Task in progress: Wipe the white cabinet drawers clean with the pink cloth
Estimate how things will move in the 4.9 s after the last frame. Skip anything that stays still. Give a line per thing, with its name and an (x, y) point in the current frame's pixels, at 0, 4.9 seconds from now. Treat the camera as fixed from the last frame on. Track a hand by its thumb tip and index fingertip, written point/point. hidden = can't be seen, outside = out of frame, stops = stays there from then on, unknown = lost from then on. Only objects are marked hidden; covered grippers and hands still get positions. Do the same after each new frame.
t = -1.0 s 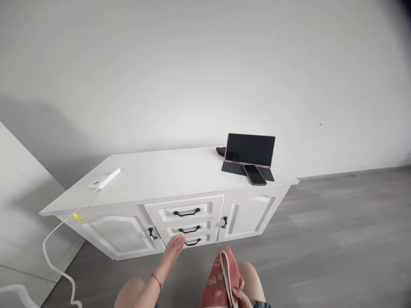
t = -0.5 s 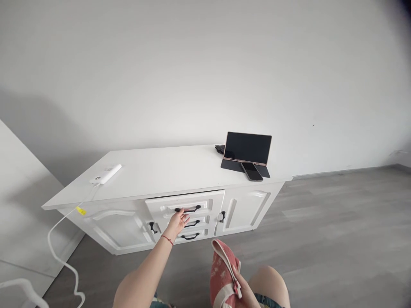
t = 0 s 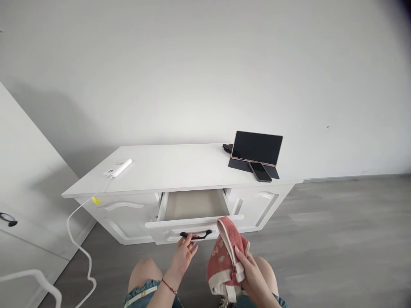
pink cloth: (226, 258) (181, 206)
white drawer with black handle: (195, 223) (194, 233)
left hand: (192, 233)/(189, 236) (191, 245)/(188, 251)
right hand: (235, 243)/(232, 238) (192, 211)/(180, 202)

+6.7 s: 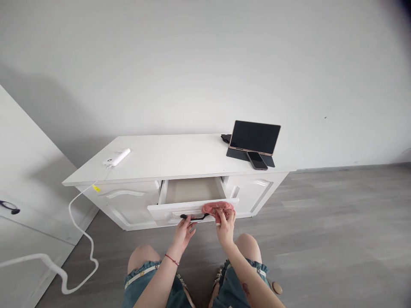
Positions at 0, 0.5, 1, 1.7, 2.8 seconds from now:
pink cloth: (217, 209) (217, 214) (203, 223) (163, 213) (241, 204)
left hand: (190, 216)/(190, 219) (191, 216)/(191, 218) (186, 230)/(187, 230) (184, 247)/(183, 245) (189, 218)/(187, 218)
right hand: (222, 220)/(216, 208) (214, 221)/(216, 214) (192, 222)/(199, 220) (173, 210)/(172, 208) (243, 206)/(241, 198)

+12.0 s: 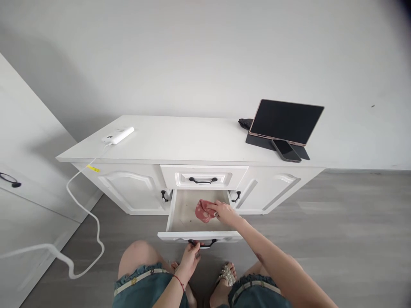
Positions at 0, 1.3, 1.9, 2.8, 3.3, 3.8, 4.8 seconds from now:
pink cloth: (205, 210) (172, 221) (202, 228) (230, 228) (210, 235) hidden hidden
white drawer with black handle: (201, 229) hidden (202, 215) stops
right hand: (218, 215)/(207, 208) (179, 232)/(171, 224) (202, 235)/(197, 227) (225, 232)/(232, 230) (199, 231)/(202, 233) unknown

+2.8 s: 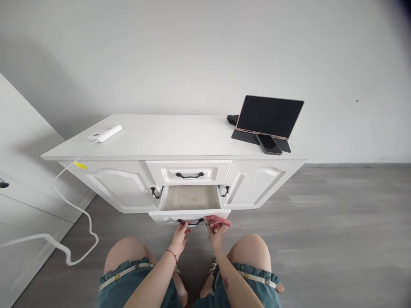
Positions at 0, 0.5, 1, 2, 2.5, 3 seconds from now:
pink cloth: (217, 222) (197, 229) hidden hidden (240, 216) (239, 228)
white drawer with black handle: (190, 212) (192, 213) (192, 213) (190, 212) (190, 210) (190, 198)
left hand: (189, 221)/(186, 224) (182, 233)/(180, 233) (161, 263)/(159, 263) (188, 221)/(188, 221) (189, 219)/(186, 220) (189, 202)/(188, 204)
right hand: (212, 225)/(219, 223) (187, 225)/(190, 227) unknown

